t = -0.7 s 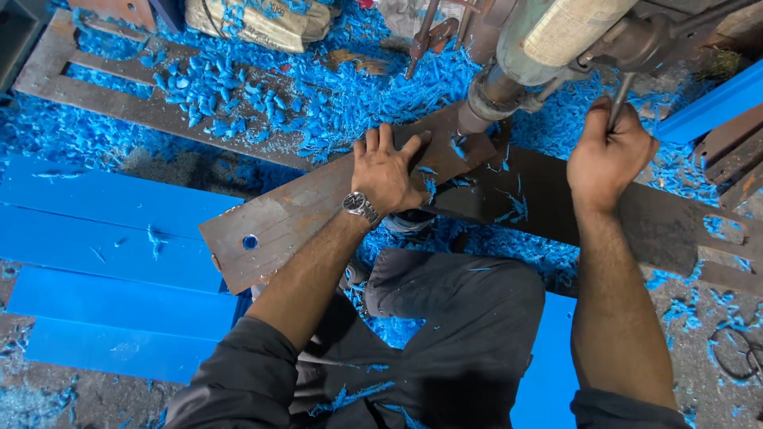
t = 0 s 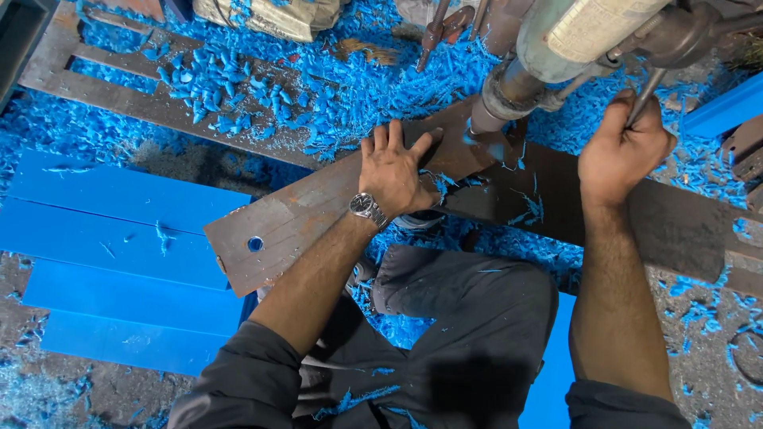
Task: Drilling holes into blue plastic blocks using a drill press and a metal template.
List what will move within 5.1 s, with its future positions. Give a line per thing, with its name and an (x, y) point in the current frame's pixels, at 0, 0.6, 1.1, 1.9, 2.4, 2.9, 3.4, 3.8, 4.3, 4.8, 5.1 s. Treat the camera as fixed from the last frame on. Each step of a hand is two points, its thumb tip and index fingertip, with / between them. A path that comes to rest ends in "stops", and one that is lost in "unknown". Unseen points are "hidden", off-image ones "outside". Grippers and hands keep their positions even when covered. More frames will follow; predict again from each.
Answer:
rusty metal template with two holes: (358, 192) (356, 185) (359, 193) (325, 252) (361, 307) (413, 348) (412, 346) (402, 361) (408, 315) (414, 293) (412, 282)
drill press feed lever: (645, 95) (629, 84) (602, 114) (602, 114) (602, 114) (602, 114) (602, 114) (602, 114) (602, 114) hidden hidden
left hand: (434, 198)/(438, 128) (431, 198)/(435, 128) (434, 199)/(435, 131) (396, 269)/(415, 207) (403, 354)/(453, 301) (461, 395)/(507, 351) (387, 397)/(425, 332) (349, 401)/(388, 337) (349, 359)/(395, 299) (382, 323)/(402, 268) (439, 319)/(467, 297)
right hand: (626, 99)/(613, 115) (616, 71)/(602, 91) (691, 128)/(698, 122) (648, 103)/(619, 112) (539, 318)/(513, 298) (546, 342)/(543, 338) (544, 344)/(563, 359) (543, 355)/(559, 378) (561, 323)/(568, 338) (486, 345)/(508, 316) (399, 416)/(410, 343)

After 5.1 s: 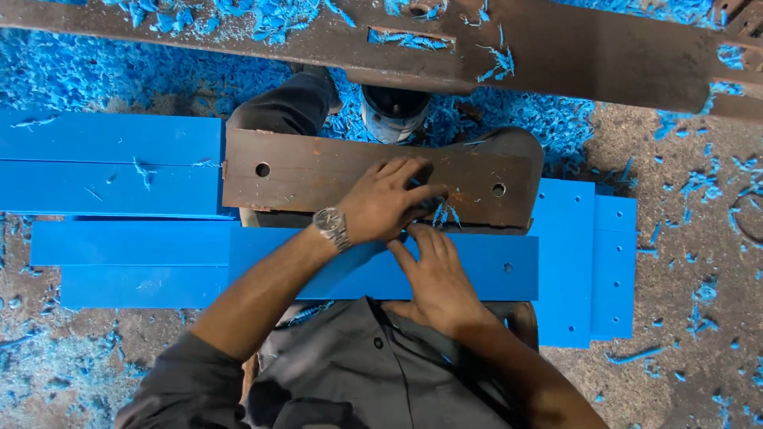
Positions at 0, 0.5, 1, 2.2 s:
blue plastic block: (384, 266) (489, 308) (604, 312) (598, 262)
left hand: (418, 218)/(442, 191) (399, 233)/(418, 218) (414, 257)/(417, 237) (442, 270)/(451, 255)
right hand: (391, 313)/(390, 243) (473, 352)/(477, 266) (586, 369)/(626, 309) (570, 282)/(618, 280)

